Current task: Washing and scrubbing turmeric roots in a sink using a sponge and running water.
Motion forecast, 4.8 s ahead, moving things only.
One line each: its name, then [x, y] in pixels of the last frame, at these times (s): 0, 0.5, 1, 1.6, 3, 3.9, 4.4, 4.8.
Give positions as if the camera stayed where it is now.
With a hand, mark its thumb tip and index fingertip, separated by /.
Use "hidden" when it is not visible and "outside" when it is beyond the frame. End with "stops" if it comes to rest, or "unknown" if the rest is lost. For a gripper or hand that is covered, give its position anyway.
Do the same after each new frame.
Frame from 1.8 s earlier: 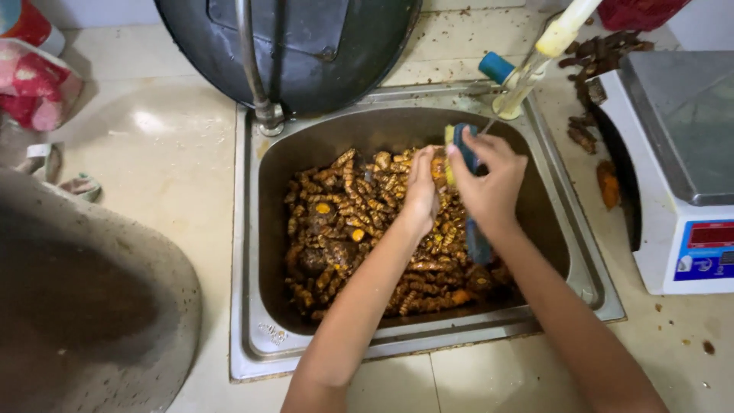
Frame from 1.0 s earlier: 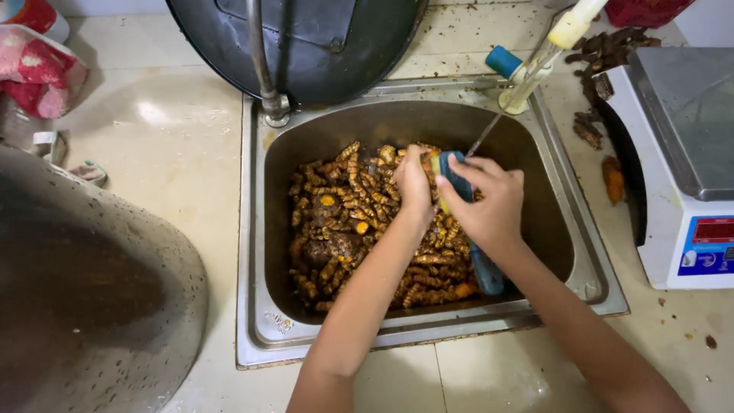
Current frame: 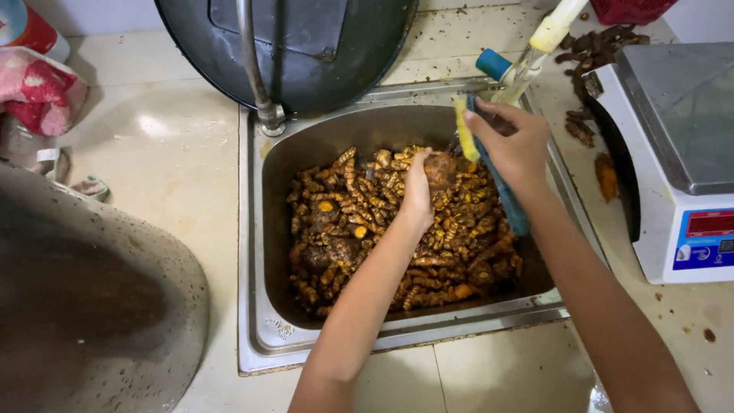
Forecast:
blue scrub brush with yellow bristles: [490, 161] [504, 173] [482, 173] [478, 199] [464, 203] [459, 160] [466, 185] [470, 185]
round turmeric root: [439, 171] [452, 165] [458, 172] [437, 150] [429, 152] [432, 159] [438, 158] [432, 142]
left hand: [429, 150]/[441, 158] [444, 138]/[458, 160] [450, 141]/[452, 152] [421, 124]/[450, 145] [426, 137]/[435, 145] [426, 132]/[441, 139] [427, 127]/[446, 141] [415, 136]/[437, 144]
right hand: [464, 114]/[476, 104] [471, 135]/[481, 115] [453, 142]/[463, 126] [451, 167]/[459, 148] [439, 170]/[444, 155] [433, 128]/[437, 108] [444, 172]/[443, 151] [444, 171]/[440, 158]

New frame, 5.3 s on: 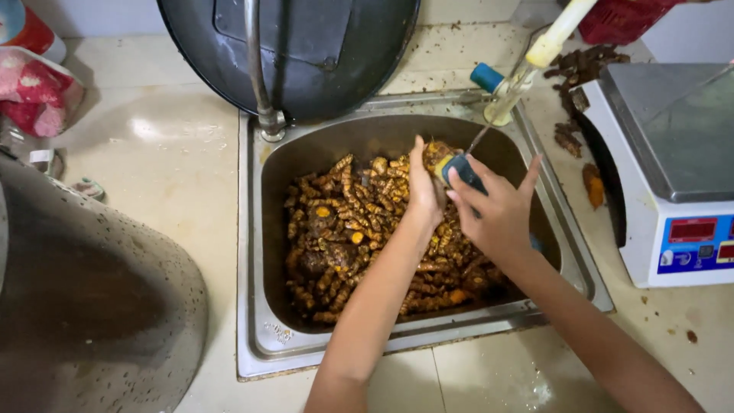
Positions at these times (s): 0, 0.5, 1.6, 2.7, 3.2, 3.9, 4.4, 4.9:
blue scrub brush with yellow bristles: [478, 193] [520, 171] [507, 182] [487, 176] [480, 166] [476, 153] [490, 145] [474, 145]
round turmeric root: [436, 157] [449, 164] [488, 164] [475, 139] [444, 141] [438, 164] [440, 173] hidden
left hand: [421, 141]/[441, 145] [420, 139]/[451, 146] [490, 148]/[487, 149] [466, 114]/[467, 130] [419, 130]/[436, 137] [433, 134]/[443, 149] [435, 155]/[446, 161] [433, 151]/[447, 164]
right hand: [454, 188]/[449, 176] [496, 152]/[502, 139] [512, 154]/[522, 149] [495, 144]/[505, 139] [477, 146]/[488, 135] [456, 160]/[463, 117] [443, 155]/[450, 153] [432, 183]/[441, 181]

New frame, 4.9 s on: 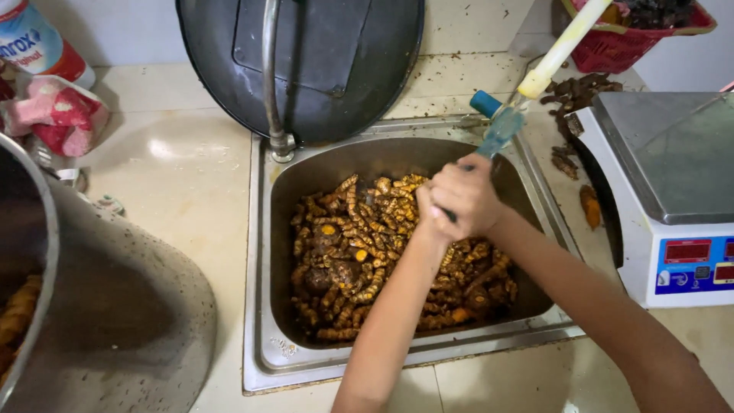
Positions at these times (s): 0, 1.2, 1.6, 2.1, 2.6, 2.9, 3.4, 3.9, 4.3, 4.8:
blue scrub brush with yellow bristles: [476, 164] [515, 168] [525, 169] [508, 175] [515, 170] [514, 173] [495, 154] [481, 191] [454, 173] [456, 192]
round turmeric root: hidden [462, 194] [459, 189] [454, 195] [466, 194] [468, 193] [444, 193] [454, 201] [461, 207] hidden
left hand: [437, 170]/[451, 182] [457, 168]/[467, 179] [419, 160]/[461, 174] [427, 168]/[457, 171] [442, 174]/[469, 189] [443, 174]/[471, 188] [425, 175]/[441, 177] [468, 186]/[480, 185] [445, 182]/[447, 184] [416, 181]/[442, 188]
right hand: [436, 200]/[445, 198] [488, 177]/[484, 180] [485, 195]/[488, 196] [472, 197]/[475, 198] [494, 179]/[488, 177] [495, 180]/[498, 177] [459, 129]/[468, 142] [461, 138]/[473, 125] [465, 187]/[456, 180] [481, 191]/[451, 182]

